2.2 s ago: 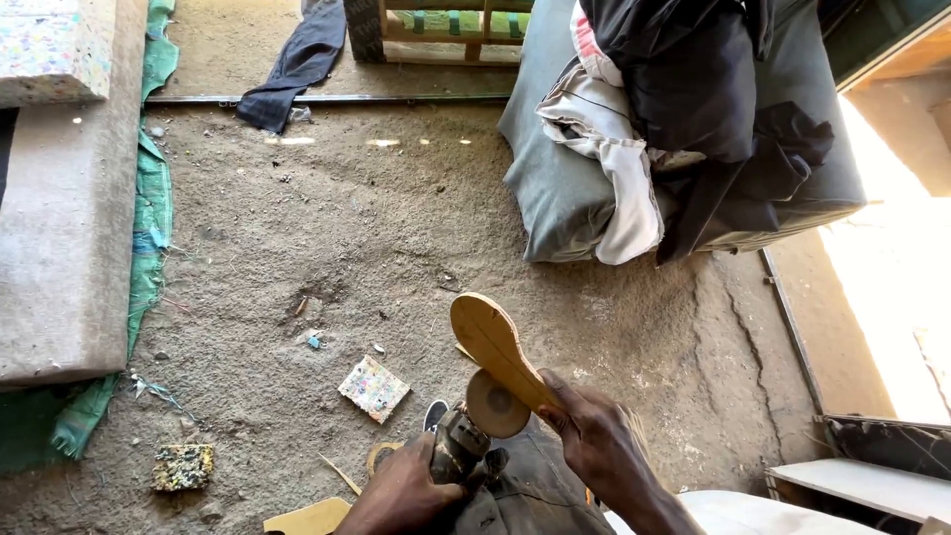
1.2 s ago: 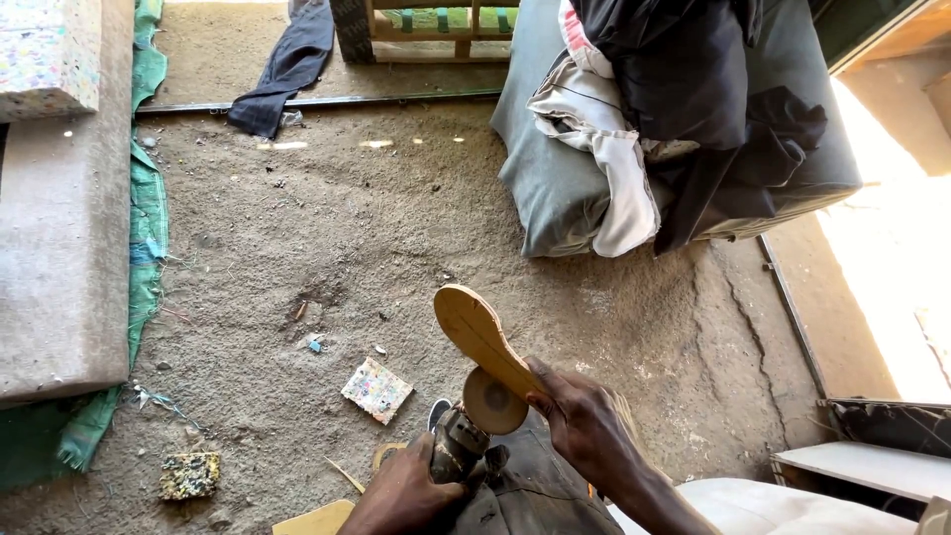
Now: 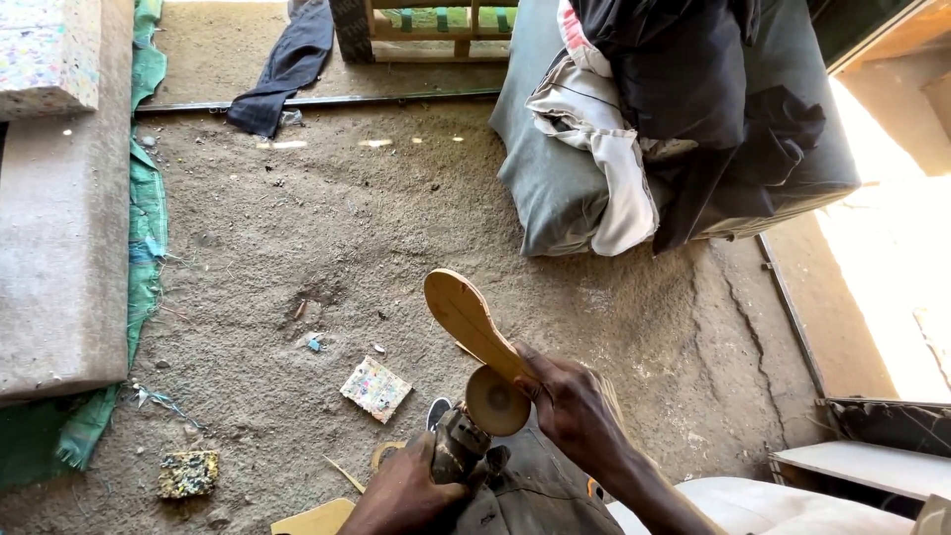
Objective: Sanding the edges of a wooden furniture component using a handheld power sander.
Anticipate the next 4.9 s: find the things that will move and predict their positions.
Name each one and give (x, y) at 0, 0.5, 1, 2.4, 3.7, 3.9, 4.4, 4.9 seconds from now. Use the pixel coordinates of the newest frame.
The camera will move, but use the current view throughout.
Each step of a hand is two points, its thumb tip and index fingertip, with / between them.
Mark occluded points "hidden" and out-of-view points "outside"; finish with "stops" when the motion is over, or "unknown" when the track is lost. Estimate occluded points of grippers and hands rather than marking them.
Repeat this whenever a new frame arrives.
handheld disc sander: (464, 434) (465, 435) (464, 427) (448, 438) (443, 425) (447, 421) (465, 419) (460, 426)
flat wooden piece with rounded end: (514, 366) (498, 371) (577, 350) (573, 416) (578, 419) (537, 410) (544, 387) (541, 394)
left hand: (464, 488)/(444, 465) (469, 486)/(448, 465) (477, 477)/(439, 462) (458, 491)/(429, 464) (442, 479)/(415, 439) (457, 468)/(425, 449) (488, 458)/(455, 459) (485, 458)/(445, 459)
right hand: (519, 383)/(514, 341) (511, 385)/(497, 341) (576, 327)/(558, 302) (604, 436)/(576, 392) (579, 438)/(582, 370) (577, 502)/(565, 418) (578, 434)/(562, 373) (583, 435)/(557, 388)

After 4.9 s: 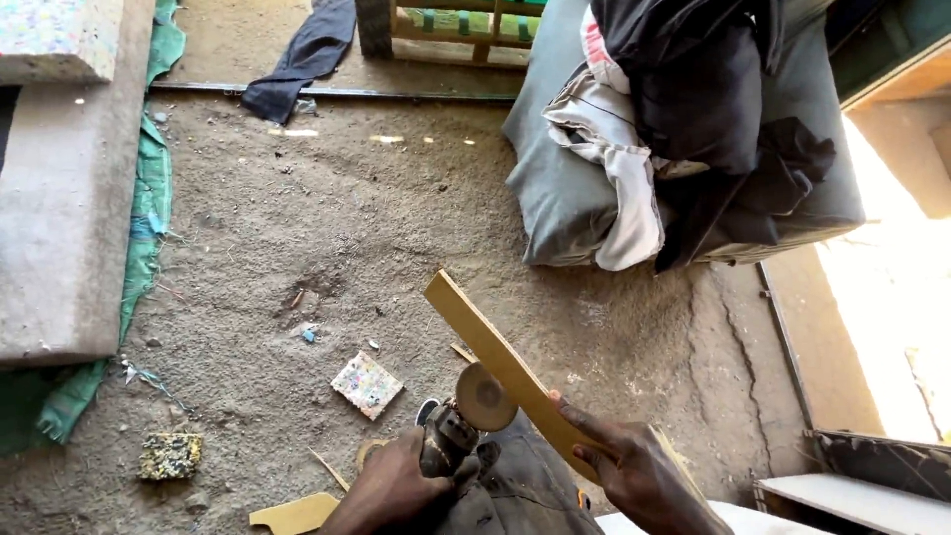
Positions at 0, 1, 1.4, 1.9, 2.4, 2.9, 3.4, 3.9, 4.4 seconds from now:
flat wooden piece with rounded end: (538, 404) (542, 414) (542, 416) (546, 419) (549, 423) (551, 425) (547, 428) (555, 435) (559, 451)
left hand: (478, 464)/(437, 462) (458, 473)/(433, 457) (452, 476)/(433, 453) (445, 479)/(433, 456) stops
right hand: (578, 448)/(555, 399) (588, 459)/(557, 417) (601, 463)/(560, 417) (600, 465)/(565, 423) (604, 470)/(566, 423) (600, 472)/(568, 424) (585, 481)/(564, 430) (599, 489)/(575, 434) (604, 500)/(579, 450)

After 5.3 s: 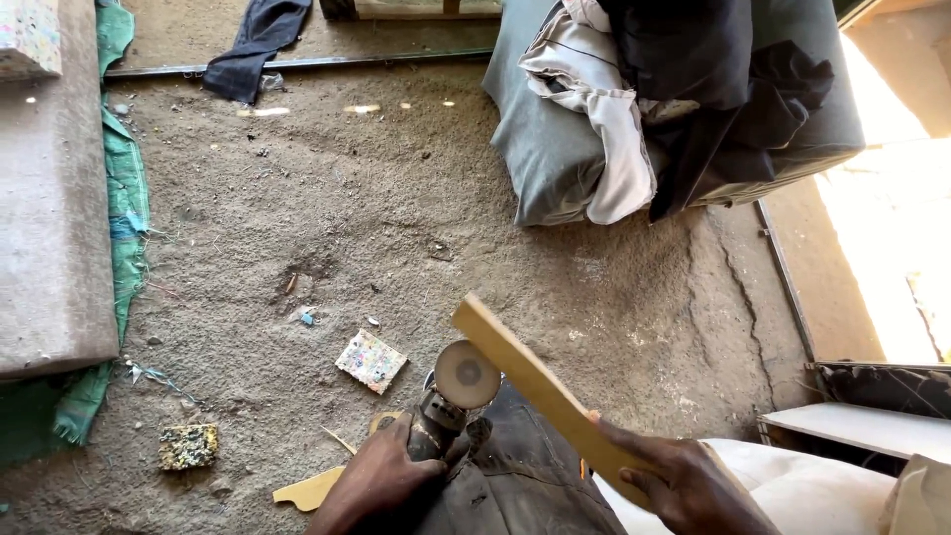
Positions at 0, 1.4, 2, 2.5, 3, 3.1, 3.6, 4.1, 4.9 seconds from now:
flat wooden piece with rounded end: (574, 421) (533, 362) (535, 359) (541, 377) (555, 387) (559, 389) (566, 402) (585, 406) (644, 417)
left hand: (441, 464)/(428, 440) (447, 467)/(424, 459) (446, 466)/(420, 456) (448, 470)/(426, 459) (449, 474)/(428, 463) (450, 475)/(428, 463) (447, 472)/(434, 454) (446, 474)/(429, 457) (443, 477)/(423, 459)
right hand: (625, 475)/(599, 417) (533, 374)/(551, 371) (528, 371)/(546, 358) (533, 384)/(552, 372) (547, 395)/(564, 385) (551, 397)/(570, 391) (558, 411)/(571, 394) (576, 411)/(591, 395) (629, 427)/(649, 423)

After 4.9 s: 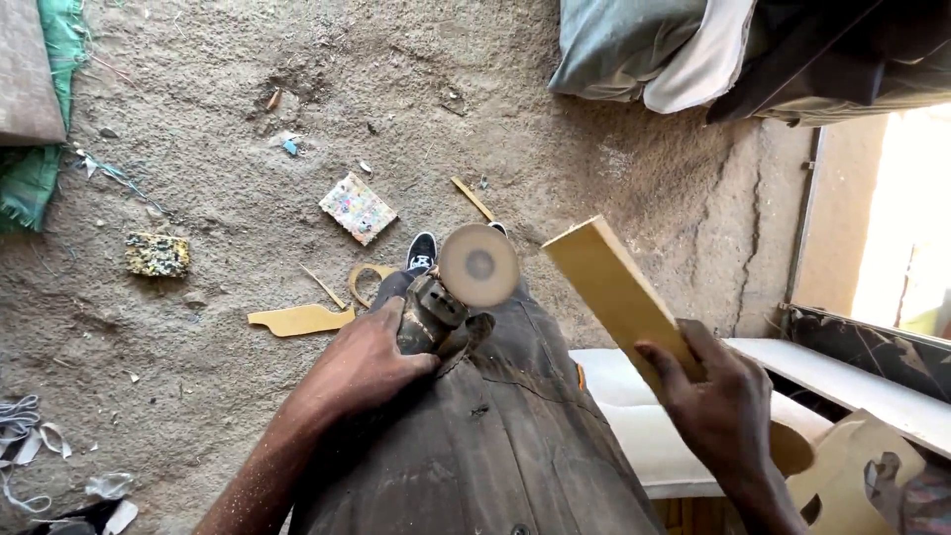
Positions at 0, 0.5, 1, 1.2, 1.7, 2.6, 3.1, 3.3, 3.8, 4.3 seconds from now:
flat wooden piece with rounded end: (661, 345) (622, 310) (666, 337) (673, 329) (648, 322) (517, 219) (506, 223) (505, 224) (509, 249) (522, 260)
right hand: (641, 352)/(663, 351) (622, 314)/(608, 303) (646, 346)/(665, 297) (662, 333)/(680, 277) (657, 324)/(611, 309) (545, 274)/(557, 254) (536, 275)/(546, 256) (539, 279)/(549, 256) (541, 304)/(549, 278) (549, 312)/(560, 282)

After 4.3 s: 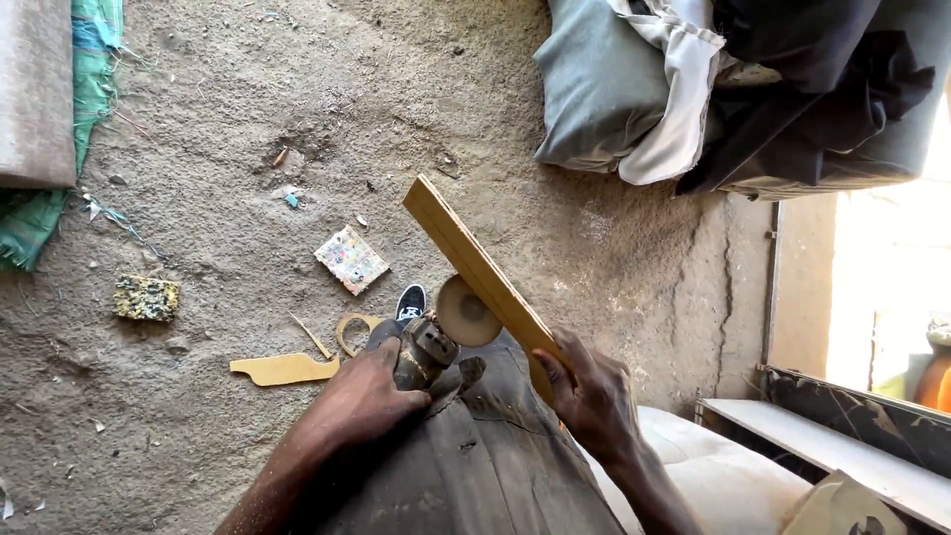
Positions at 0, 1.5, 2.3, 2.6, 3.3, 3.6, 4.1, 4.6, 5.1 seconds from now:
flat wooden piece with rounded end: (513, 311) (542, 342) (554, 349) (553, 352) (561, 366) (567, 367) (572, 391) (647, 386) (596, 321)
right hand: (537, 360)/(548, 332) (566, 394)/(577, 363) (580, 404)/(592, 370) (580, 406)/(592, 377) (594, 420)/(606, 391) (597, 420)/(609, 393) (604, 444)/(620, 414) (676, 438)/(657, 425) (609, 379)/(616, 348)

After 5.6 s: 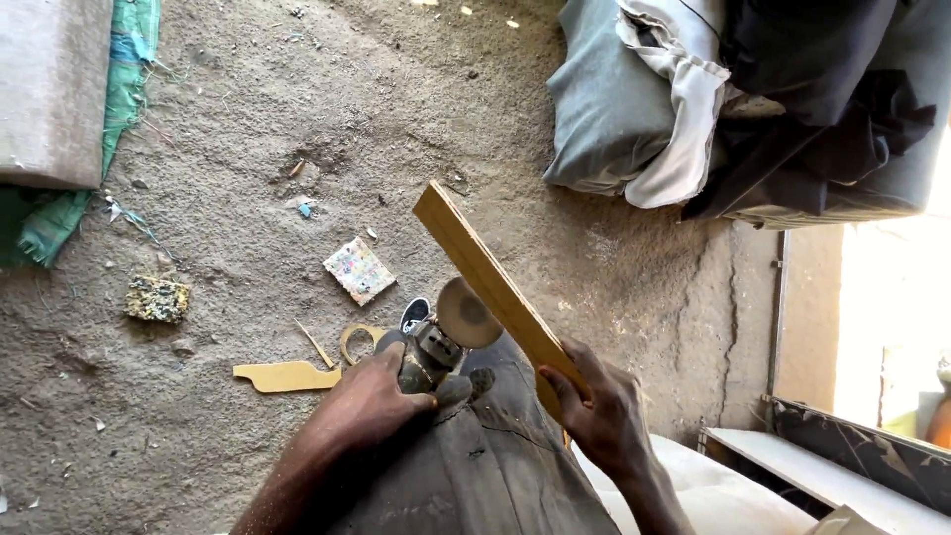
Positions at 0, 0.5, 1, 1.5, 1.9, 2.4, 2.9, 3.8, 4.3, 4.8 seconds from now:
flat wooden piece with rounded end: (516, 312) (527, 322) (550, 317) (523, 319) (522, 325) (568, 318) (637, 296) (781, 321) (779, 303) (687, 229)
left hand: (433, 401)/(416, 382) (430, 397)/(410, 380) (430, 394)/(413, 375) (430, 398)/(412, 381) (435, 398)/(415, 381) (435, 399)/(408, 386) (434, 396)/(404, 381) (433, 397)/(408, 376) (455, 391)/(408, 381) (449, 396)/(416, 385)
right hand: (542, 376)/(555, 341) (554, 380)/(566, 349) (567, 383)/(584, 348) (549, 389)/(565, 351) (550, 391)/(564, 353) (592, 381)/(588, 354) (599, 409)/(627, 338) (771, 342)/(720, 260) (680, 300)/(671, 292) (563, 288)/(573, 319)

